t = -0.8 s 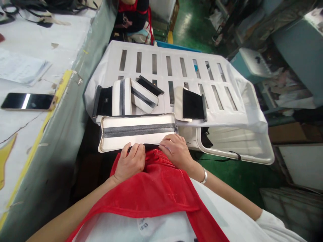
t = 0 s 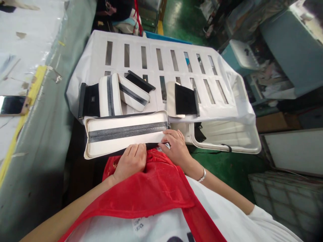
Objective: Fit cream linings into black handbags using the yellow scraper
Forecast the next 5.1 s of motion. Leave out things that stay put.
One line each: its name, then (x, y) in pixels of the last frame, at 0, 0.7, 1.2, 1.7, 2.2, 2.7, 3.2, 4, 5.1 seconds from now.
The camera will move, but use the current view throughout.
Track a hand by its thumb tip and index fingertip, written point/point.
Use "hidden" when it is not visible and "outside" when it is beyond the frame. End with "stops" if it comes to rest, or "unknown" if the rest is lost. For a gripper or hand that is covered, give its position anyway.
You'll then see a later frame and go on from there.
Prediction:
black handbag with cream lining: (128, 133) (128, 133) (137, 129) (139, 130) (139, 130) (136, 130) (129, 132) (127, 133) (145, 128)
left hand: (142, 152)/(147, 146) (152, 150)/(157, 141) (95, 161)/(96, 155) (94, 157)/(97, 156) (94, 152)/(95, 155) (95, 152)/(95, 155) (107, 161)/(116, 153) (153, 150)/(161, 143) (124, 158)/(119, 138)
right hand: (159, 143)/(161, 142) (161, 141)/(161, 143) (127, 150)/(126, 146) (120, 148)/(124, 150) (120, 147)/(123, 148) (118, 159)/(109, 150) (144, 154)/(138, 146) (164, 141)/(163, 143) unknown

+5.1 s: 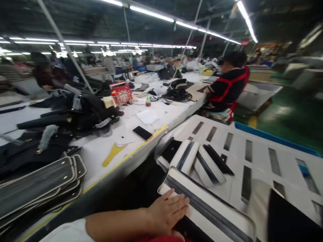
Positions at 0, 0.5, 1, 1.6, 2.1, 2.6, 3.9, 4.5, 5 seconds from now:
black handbag with cream lining: (204, 212) (204, 216) (192, 203) (178, 207) (172, 208) (172, 210) (170, 206) (172, 209) (172, 211)
yellow scraper: (114, 153) (133, 165) (165, 186) outside outside outside outside outside outside

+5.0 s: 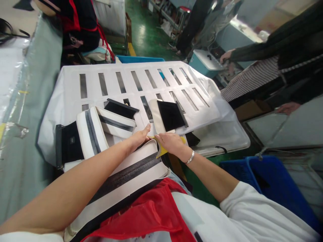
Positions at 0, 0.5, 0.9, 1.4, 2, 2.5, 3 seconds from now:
yellow scraper: (166, 147) (162, 142) (164, 143) (164, 145) (167, 150) (171, 153) (163, 153)
left hand: (151, 123)/(151, 132) (146, 141)/(147, 146) (148, 141)/(146, 150) (157, 153)/(146, 143) (158, 159)/(147, 142) (151, 151)/(147, 143) (161, 140)/(157, 145)
right hand: (156, 136)/(161, 140) (150, 135)/(155, 137) (150, 138)/(155, 139) (149, 142)/(155, 142) (155, 144)/(161, 146) (161, 145)/(164, 147) (160, 144)/(159, 141)

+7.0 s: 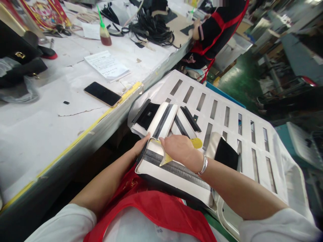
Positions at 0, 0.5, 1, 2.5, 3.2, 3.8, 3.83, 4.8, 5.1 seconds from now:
black handbag with cream lining: (175, 171) (177, 172) (178, 173) (180, 171) (182, 167) (179, 166) (179, 166) (177, 174) (177, 180)
yellow scraper: (174, 152) (175, 155) (181, 145) (163, 134) (165, 138) (172, 146) (172, 146) (187, 196) (195, 225)
left hand: (151, 132)/(153, 142) (153, 136)/(157, 141) (149, 131)/(160, 136) (147, 138)/(153, 138) (150, 140)/(154, 139) (157, 141)/(159, 138) (157, 140)/(159, 138) (146, 148)/(149, 139) (134, 159)/(139, 150)
right hand: (161, 141)/(167, 144) (164, 145)/(164, 146) (168, 136)/(170, 137) (146, 137)/(153, 137) (147, 138)/(155, 139) (156, 138)/(164, 143) (156, 138)/(164, 143) unknown

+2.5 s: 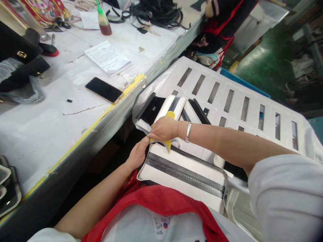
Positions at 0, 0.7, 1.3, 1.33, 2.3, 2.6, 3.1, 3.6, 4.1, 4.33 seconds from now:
black handbag with cream lining: (184, 175) (187, 171) (184, 168) (184, 169) (181, 178) (180, 186) (184, 191) (182, 184) (181, 180) (185, 177)
yellow scraper: (167, 132) (169, 137) (177, 145) (177, 145) (191, 204) (199, 238) (143, 207) (122, 197) (123, 192) (126, 189)
left hand: (149, 137)/(156, 137) (152, 140)/(156, 137) (159, 140)/(162, 137) (159, 140)/(162, 137) (147, 148)/(152, 138) (134, 160)/(141, 150) (138, 159)/(150, 154) (141, 162)/(151, 150) (137, 150)/(150, 151) (140, 150)/(153, 152)
right hand: (148, 136)/(156, 135) (149, 137)/(159, 137) (158, 137)/(169, 141) (159, 137)/(169, 141) unknown

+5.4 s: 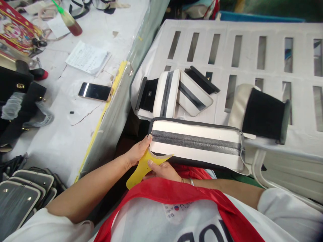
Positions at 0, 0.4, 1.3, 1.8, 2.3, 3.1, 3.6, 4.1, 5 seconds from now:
black handbag with cream lining: (196, 143) (196, 147) (184, 152) (180, 150) (180, 144) (184, 149) (186, 150) stops
yellow scraper: (144, 167) (141, 162) (160, 169) (161, 139) (139, 112) (177, 98) (195, 101) (216, 105) (235, 104)
left hand: (152, 136)/(161, 137) (160, 139)/(152, 118) (134, 126)/(133, 113) (144, 139)/(149, 128) (146, 139)/(151, 130) (161, 133)/(165, 123) (165, 137)/(166, 124) (197, 144)/(198, 129) (217, 147)/(213, 132)
right hand: (147, 162)/(142, 162) (142, 155)/(143, 155) (165, 165)/(160, 169) (157, 136)/(160, 131) (132, 119)/(130, 113) (167, 97)/(168, 98) unknown

